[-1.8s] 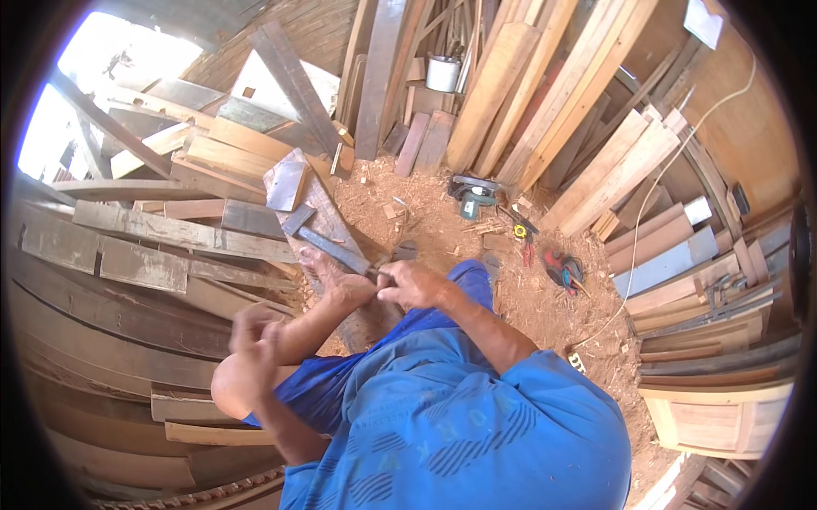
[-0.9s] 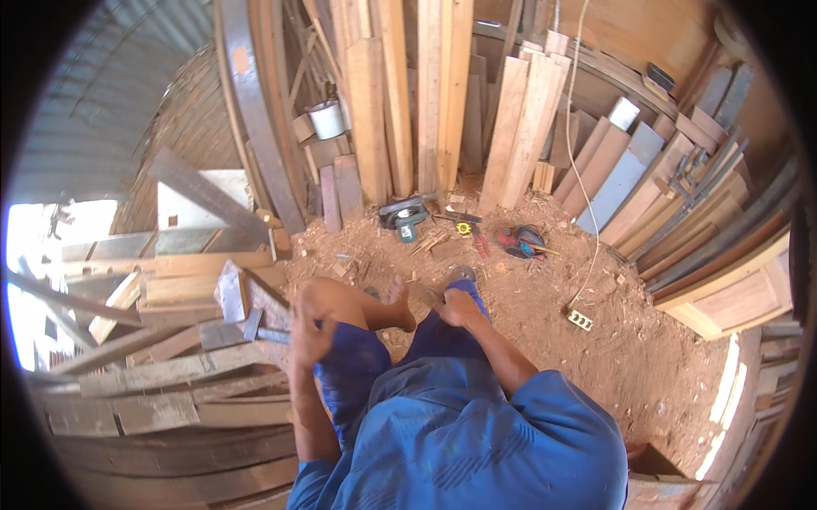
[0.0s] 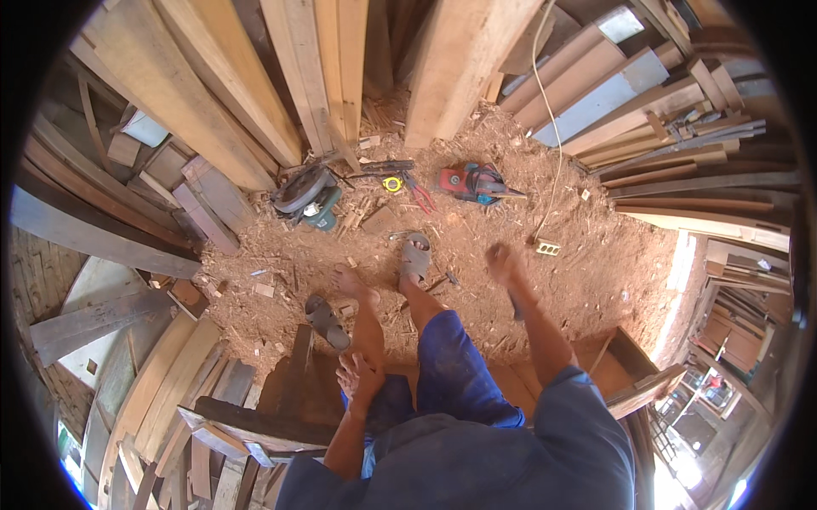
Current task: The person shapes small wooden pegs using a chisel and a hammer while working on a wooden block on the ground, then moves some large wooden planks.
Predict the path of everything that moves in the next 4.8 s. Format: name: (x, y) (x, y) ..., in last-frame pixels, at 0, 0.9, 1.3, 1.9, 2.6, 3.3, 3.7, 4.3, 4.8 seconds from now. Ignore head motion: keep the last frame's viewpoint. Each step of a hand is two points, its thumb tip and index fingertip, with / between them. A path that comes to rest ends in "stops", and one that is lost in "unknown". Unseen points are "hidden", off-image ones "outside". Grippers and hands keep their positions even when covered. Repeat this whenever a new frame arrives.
steel chisel with dark handle: (512, 293) (360, 298) (382, 267) (384, 243) (369, 224) stops
bunch of small wooden pegs: hidden (369, 117) (369, 117) (369, 117) (369, 117) (369, 117) (387, 111) (384, 124) (307, 204)
single wooden peg: hidden hidden hidden hidden (363, 158) (357, 198) (358, 195) (347, 192) hidden
left hand: (378, 365)/(361, 358) (372, 295)/(366, 294) (387, 278)/(373, 259) (385, 254)/(376, 237) (358, 194)/(342, 182) (357, 208)/(352, 209) (359, 207)/(354, 206) (356, 202)/(350, 205) (315, 203)/(319, 194)
right hand: (488, 249)/(492, 249) (394, 192)/(395, 191) (382, 130)/(382, 129) (373, 145)/(380, 145) (371, 151)/(371, 154) (364, 126)/(374, 108) (378, 123)/(381, 120) (376, 137)/(368, 126) (332, 214)/(317, 199)

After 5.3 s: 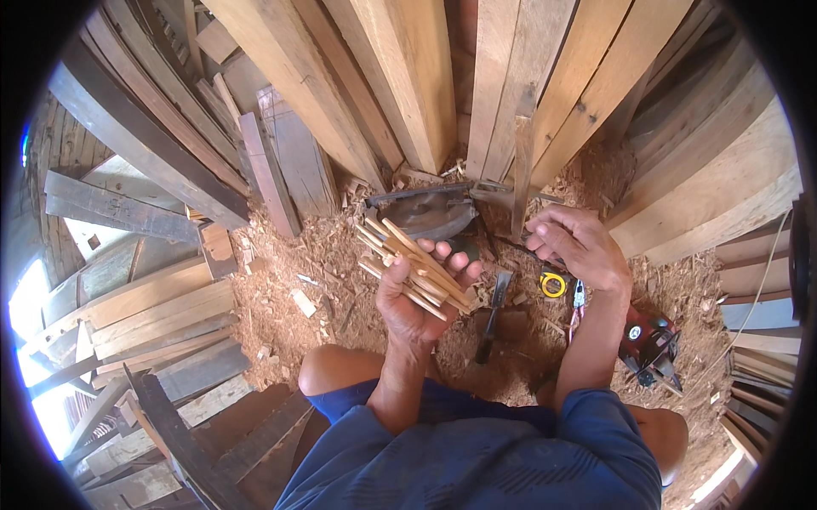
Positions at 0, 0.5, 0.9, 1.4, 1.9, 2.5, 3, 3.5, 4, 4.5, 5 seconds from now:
steel chisel with dark handle: (492, 317) (492, 317) (492, 317) (487, 319) hidden hidden (535, 452) (555, 502) outside outside outside
bunch of small wooden pegs: (411, 268) (400, 271) (385, 282) (417, 274) (421, 276) (394, 281) (227, 468) outside outside outside outside
left hand: (398, 261)/(427, 246) (417, 277)/(426, 234) (388, 279)/(393, 250) (395, 274)/(397, 249) (399, 275)/(400, 249) (383, 288)/(388, 262) (351, 458)/(343, 435) outside/(244, 509) outside/(271, 509) outside/(272, 507) (264, 503)/(268, 501)
right hand: (539, 227)/(536, 234) (461, 295)/(464, 282) (518, 245)/(521, 257) (485, 293)/(496, 293) (486, 293)/(486, 290) (494, 297)/(499, 304) (512, 392)/(514, 398) (531, 419)/(542, 414) outside outside outside

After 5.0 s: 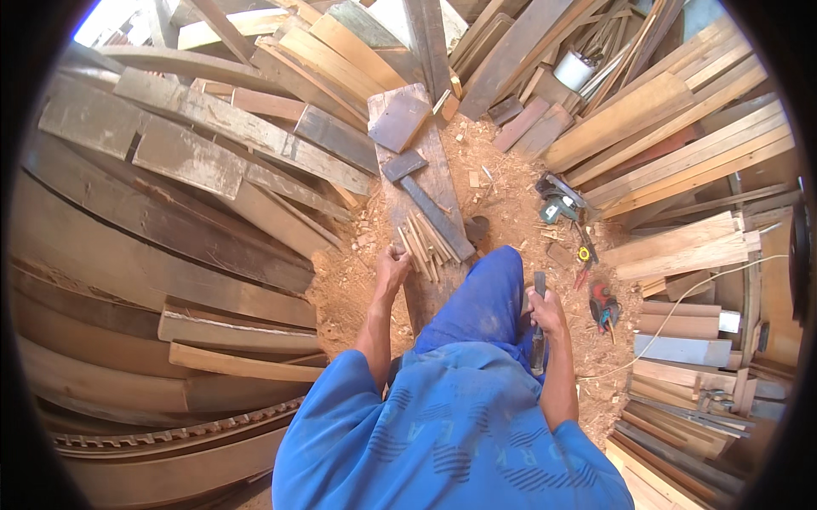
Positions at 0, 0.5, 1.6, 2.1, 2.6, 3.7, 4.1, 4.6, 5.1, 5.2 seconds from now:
steel chisel with dark handle: (539, 324) (538, 337) (543, 339) (540, 331) (519, 329) (470, 384) (536, 398) (529, 350) (476, 387) (481, 390)
single wooden peg: hidden hidden hidden (398, 228) (490, 265) (499, 277) (456, 330) (514, 323) (511, 280) (512, 283)
left hand: (410, 251)/(406, 254) (417, 250)/(407, 252) (420, 223)/(413, 220) (406, 226)/(409, 222) (482, 265)/(497, 259) (472, 284)/(475, 299) (439, 333)/(441, 355) (491, 323)/(497, 345) (483, 291)/(489, 299) (481, 302)/(483, 314)
right hand: (530, 291)/(529, 298) (535, 303)/(532, 305) (545, 307)/(541, 308) (533, 297)/(525, 301) (506, 302)/(501, 300) (480, 341)/(467, 341) (562, 364)/(551, 361) (545, 310)/(535, 299) (492, 341)/(477, 342) (500, 345)/(486, 346)

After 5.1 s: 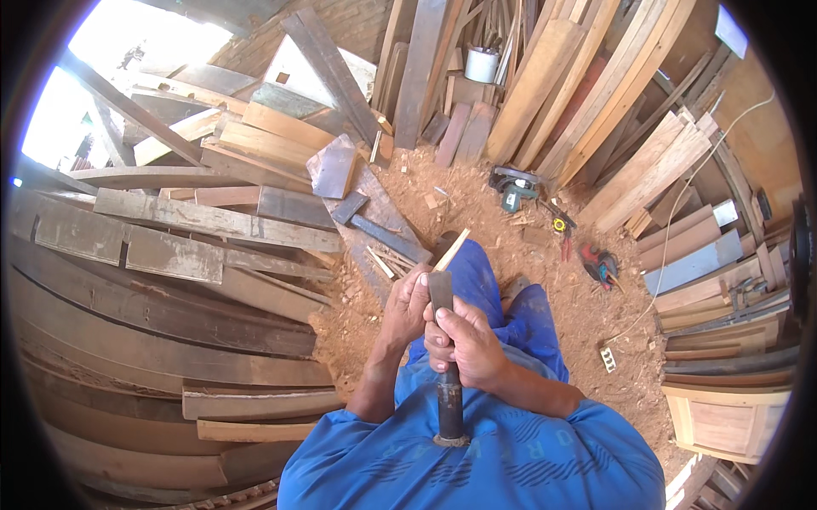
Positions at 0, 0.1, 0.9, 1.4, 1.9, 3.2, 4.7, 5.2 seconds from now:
steel chisel with dark handle: (446, 357) (449, 357) (505, 306) (509, 301) (522, 307) (477, 353) (497, 310) (495, 314)
single wooden peg: (448, 255) (449, 256) (475, 297) (465, 286) (494, 302) (461, 317) (481, 293) (481, 308)
left hand: (424, 273)/(439, 281) (425, 282)/(437, 295) (452, 304)/(471, 321) (450, 304)/(450, 289) (481, 318)/(486, 323) (433, 323)/(442, 343) (478, 309)/(487, 320) (479, 314)/(481, 307)
right hand: (441, 309)/(429, 314) (448, 308)/(437, 315) (495, 270)/(487, 273) (498, 267)/(494, 268) (511, 279)/(510, 278) (483, 316)/(471, 317) (494, 273)/(481, 288) (488, 279)/(480, 294)

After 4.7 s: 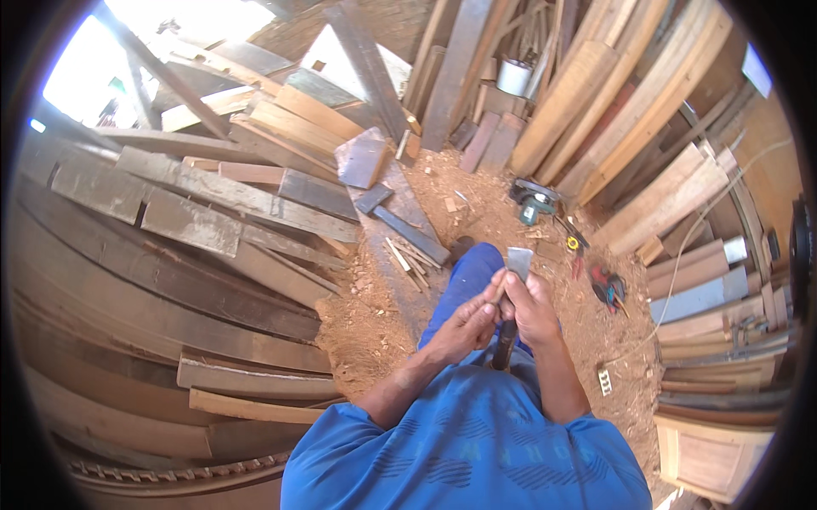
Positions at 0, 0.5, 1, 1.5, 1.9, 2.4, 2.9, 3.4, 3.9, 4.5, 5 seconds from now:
steel chisel with dark handle: (511, 309) (507, 313) (509, 309) (503, 311) (499, 311) (512, 303) (513, 302) (569, 324) (561, 368) (587, 350) (584, 318)
bunch of small wooden pegs: (411, 261) (411, 261) (411, 261) (414, 251) (409, 248) (393, 276) (460, 310) (508, 292) (559, 259) (575, 230) hidden
single wooden peg: (497, 291) (494, 307) (491, 320) (485, 325) (480, 312) (483, 307) (482, 317) hidden hidden hidden hidden
left hand: (492, 306)/(499, 318) (491, 313)/(493, 307) (443, 301)/(438, 297) (428, 254)/(387, 249) (424, 258)/(393, 242) (399, 277)/(403, 269) (465, 316)/(477, 303) (516, 289)/(522, 284) (563, 269)/(561, 272) (577, 229)/(567, 234) (501, 321)/(492, 320)
right hand: (511, 273)/(497, 286) (504, 279)/(495, 292) (507, 279)/(498, 290) (499, 284)/(491, 294) (490, 290)/(487, 296) (501, 269)/(500, 277) (486, 277)/(492, 285) (565, 309)/(571, 315) (551, 343)/(557, 350) (572, 328)/(577, 336) (573, 308)/(579, 309)

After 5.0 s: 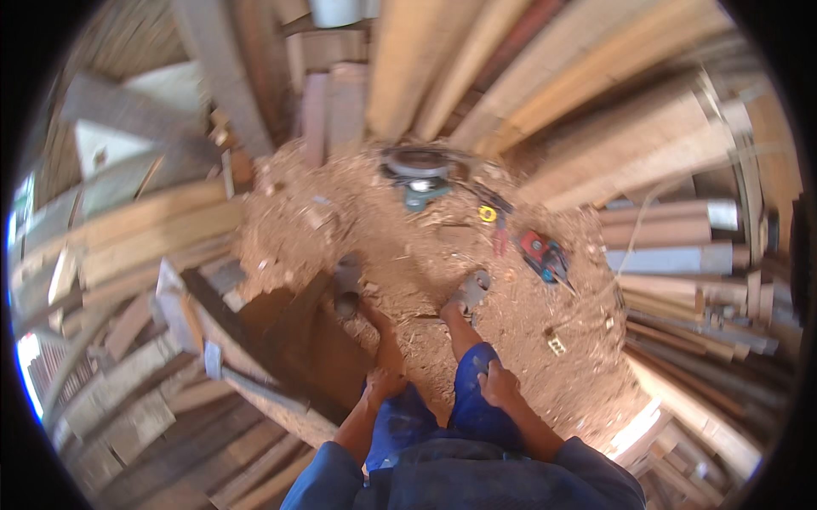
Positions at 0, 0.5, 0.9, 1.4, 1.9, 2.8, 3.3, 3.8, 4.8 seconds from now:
steel chisel with dark handle: (495, 382) (310, 309) (257, 306) (248, 317) (243, 316) (331, 329) (386, 345) (401, 344) (473, 296)
single wooden peg: hidden hidden (290, 376) (305, 360) (278, 359) (283, 342) (321, 325) (348, 309) hidden
left hand: (406, 376)/(398, 368) (305, 430)/(332, 437) (315, 409)/(322, 406) (325, 359)/(326, 353) (295, 360)/(297, 355) (294, 347)/(295, 342) (313, 315)/(316, 311) (353, 321)/(359, 314) (269, 362)/(236, 366)
right hand: (481, 373)/(491, 366) (285, 306)/(288, 283) (238, 304)/(249, 295) (235, 307)/(248, 307) (235, 311)/(248, 311) (303, 321)/(308, 315) (359, 335)/(362, 330) (374, 337)/(383, 334) (460, 267)/(462, 272)

